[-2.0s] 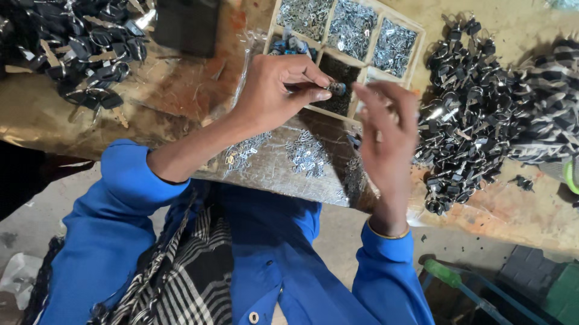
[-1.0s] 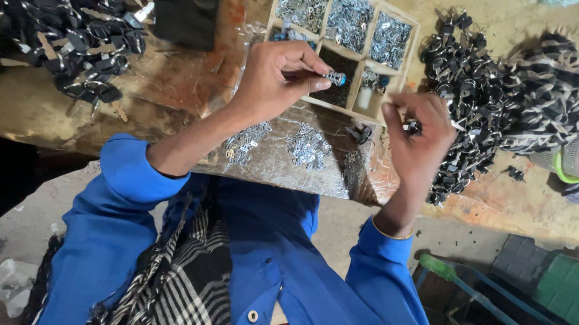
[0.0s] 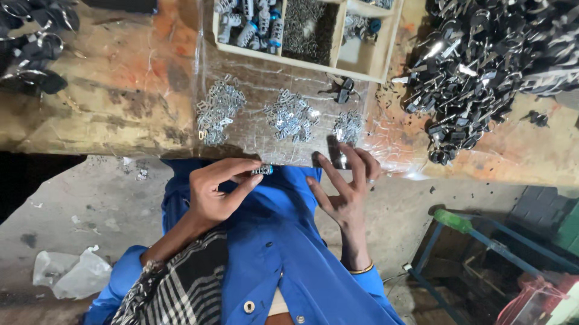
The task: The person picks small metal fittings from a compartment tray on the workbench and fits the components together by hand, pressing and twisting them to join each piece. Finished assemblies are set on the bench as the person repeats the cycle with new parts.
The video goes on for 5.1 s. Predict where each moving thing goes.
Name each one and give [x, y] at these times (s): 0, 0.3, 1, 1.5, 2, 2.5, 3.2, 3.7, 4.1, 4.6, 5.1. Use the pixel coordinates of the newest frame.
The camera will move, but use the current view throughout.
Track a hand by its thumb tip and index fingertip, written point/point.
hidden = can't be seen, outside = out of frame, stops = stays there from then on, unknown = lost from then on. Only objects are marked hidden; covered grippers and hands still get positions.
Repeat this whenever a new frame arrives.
small metal lock cylinder with blue end: [261, 170] [242, 188] [216, 196] [208, 201] [212, 197] [196, 204] [197, 207] [192, 199] [190, 198] [185, 199] [164, 199]
left hand: [251, 178]/[251, 162] [237, 195]/[235, 182] [214, 206]/[209, 193] [203, 210]/[200, 201] [205, 208]/[203, 196] [191, 213]/[188, 203] [193, 216]/[188, 207] [185, 209]/[183, 197] [185, 206]/[181, 195] [183, 208]/[177, 196] [160, 205]/[155, 194]
right hand: [308, 177]/[323, 158] [291, 193]/[310, 174] [243, 206]/[243, 205] [220, 213]/[221, 204] [253, 206]/[253, 205] [206, 211]/[217, 207] [206, 212]/[215, 206] [215, 206]/[211, 201] [212, 208]/[208, 204] [198, 207]/[198, 196] [187, 203]/[186, 189]

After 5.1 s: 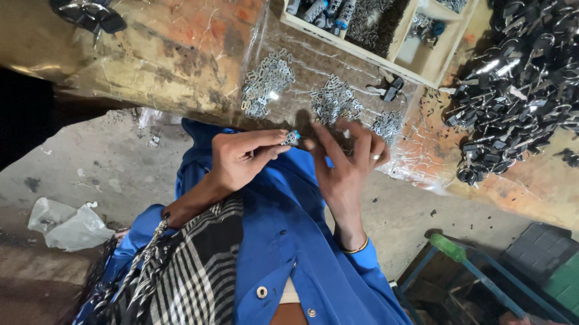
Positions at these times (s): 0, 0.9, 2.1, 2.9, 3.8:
small metal lock cylinder with blue end: [290, 138] [278, 137] [224, 141] [221, 144] [310, 171]
left hand: [283, 144]/[284, 132] [270, 144]/[272, 134] [224, 147]/[217, 136] [222, 151]/[213, 136] [306, 175]/[308, 162]
right hand: [306, 147]/[317, 131] [281, 151]/[288, 146] [240, 152]/[253, 135] [247, 154]/[263, 147] [393, 117]/[411, 102]

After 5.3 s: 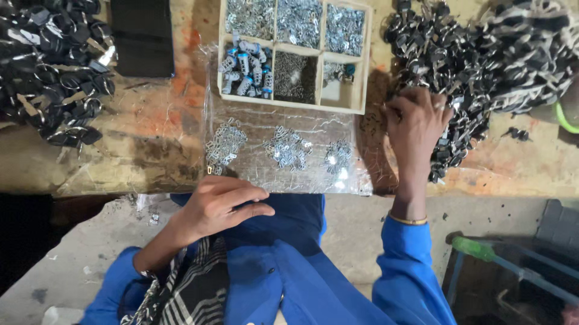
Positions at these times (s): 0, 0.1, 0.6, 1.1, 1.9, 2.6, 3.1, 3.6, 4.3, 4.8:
small metal lock cylinder with blue end: hidden hidden hidden [235, 78] [265, 21] [264, 27] [257, 30] [256, 26] [265, 24] [262, 31]
pair of black-headed keys on a ring: hidden hidden [347, 137] [315, 118] [311, 93] stops
left hand: [269, 211]/[262, 196] [269, 200]/[262, 188] [265, 92]/[253, 76] [257, 84]/[250, 71] [259, 33]/[259, 16] [264, 37]/[263, 21] [257, 38]/[255, 21] [254, 37]/[251, 20] [264, 34]/[261, 18] [264, 38]/[260, 23]
right hand: [385, 109]/[392, 105] [386, 115]/[393, 115] [342, 142]/[357, 134] [302, 111]/[305, 101] [282, 19]/[284, 17] [277, 25]/[276, 19] [267, 31]/[265, 22] [274, 23]/[271, 8] [277, 19]/[276, 11] [268, 26]/[269, 18]

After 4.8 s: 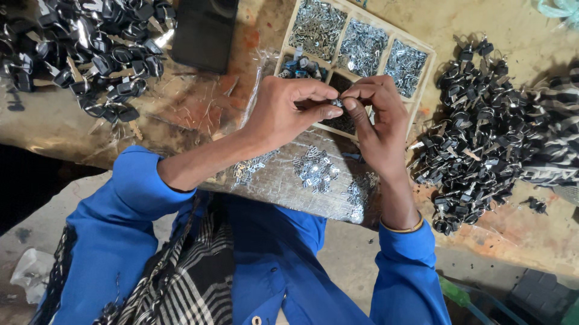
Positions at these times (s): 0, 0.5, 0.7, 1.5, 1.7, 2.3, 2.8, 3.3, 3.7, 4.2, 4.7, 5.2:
small metal lock cylinder with blue end: [336, 103] [334, 103] [339, 101] [345, 109] [342, 108] [338, 105] [336, 106] [337, 103] [333, 105] [341, 106] [340, 109] [319, 159]
left hand: [337, 111]/[336, 94] [335, 110]/[336, 95] [334, 108]/[337, 93] [333, 111]/[337, 103] [332, 110]/[335, 102] [331, 111]/[332, 102] [328, 111]/[331, 102] [327, 110]/[328, 102] [326, 109]/[327, 102] [332, 110]/[335, 104] [330, 116]/[329, 107] [309, 164]/[309, 157]
right hand: [344, 100]/[348, 94] [343, 101]/[346, 94] [351, 101]/[353, 93] [361, 98]/[365, 92] [354, 109]/[351, 100] [342, 110]/[346, 98] [344, 110]/[348, 101] [345, 109]/[350, 100] [340, 107]/[345, 100] [354, 106]/[356, 101] [383, 115]/[384, 98] [339, 210]/[350, 202]

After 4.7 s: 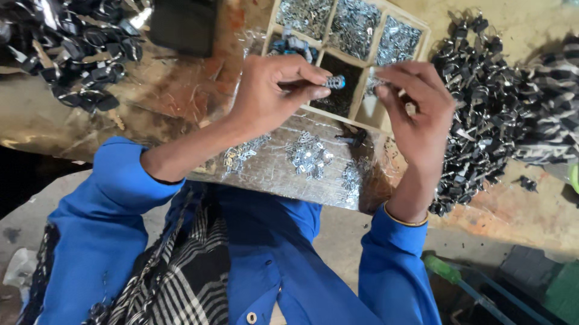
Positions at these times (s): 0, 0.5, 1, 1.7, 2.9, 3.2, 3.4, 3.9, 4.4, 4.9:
small metal lock cylinder with blue end: [334, 82] [314, 136] [281, 211] [280, 212] [278, 210] [278, 212] [277, 214] [276, 218] [272, 212] [271, 212]
left hand: [324, 91]/[323, 81] [303, 142]/[302, 134] [273, 218]/[275, 205] [274, 221]/[274, 211] [272, 219]/[272, 207] [273, 220]/[272, 209] [273, 221]/[271, 210] [270, 225]/[270, 218] [267, 220]/[265, 210] [266, 220]/[265, 210]
right hand: [381, 87]/[381, 68] [336, 191]/[347, 183] [311, 222]/[321, 211] [290, 218]/[299, 207] [312, 225]/[314, 225] [307, 232]/[311, 230] [295, 224]/[299, 220] [282, 224]/[289, 218] [289, 225]/[292, 225] [277, 219]/[280, 206]

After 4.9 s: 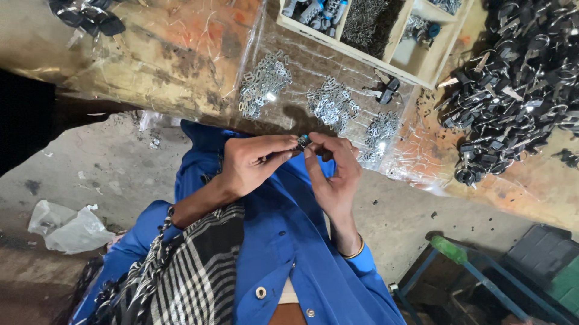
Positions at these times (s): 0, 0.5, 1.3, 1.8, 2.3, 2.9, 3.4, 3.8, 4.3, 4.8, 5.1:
small metal lock cylinder with blue end: [302, 142] [301, 143] [301, 142] [301, 143] [308, 144] [300, 141] [292, 139] [242, 118] [242, 121] [271, 135] [281, 138]
left hand: [295, 151]/[296, 138] [292, 152]/[295, 141] [296, 151]/[295, 137] [289, 156]/[294, 146] [301, 154]/[301, 141] [298, 150]/[296, 137] [287, 148]/[289, 136] [238, 127]/[231, 114] [239, 132]/[234, 116] [261, 145]/[262, 130] [277, 150]/[275, 135]
right hand: [307, 151]/[313, 135] [306, 150]/[321, 138] [318, 157]/[321, 155] [303, 156]/[314, 151] [339, 161]/[356, 149] [318, 156]/[323, 153] [295, 154]/[301, 149] [263, 141]/[273, 109] [258, 144]/[278, 110] [309, 148]/[308, 142] [298, 149]/[301, 145]

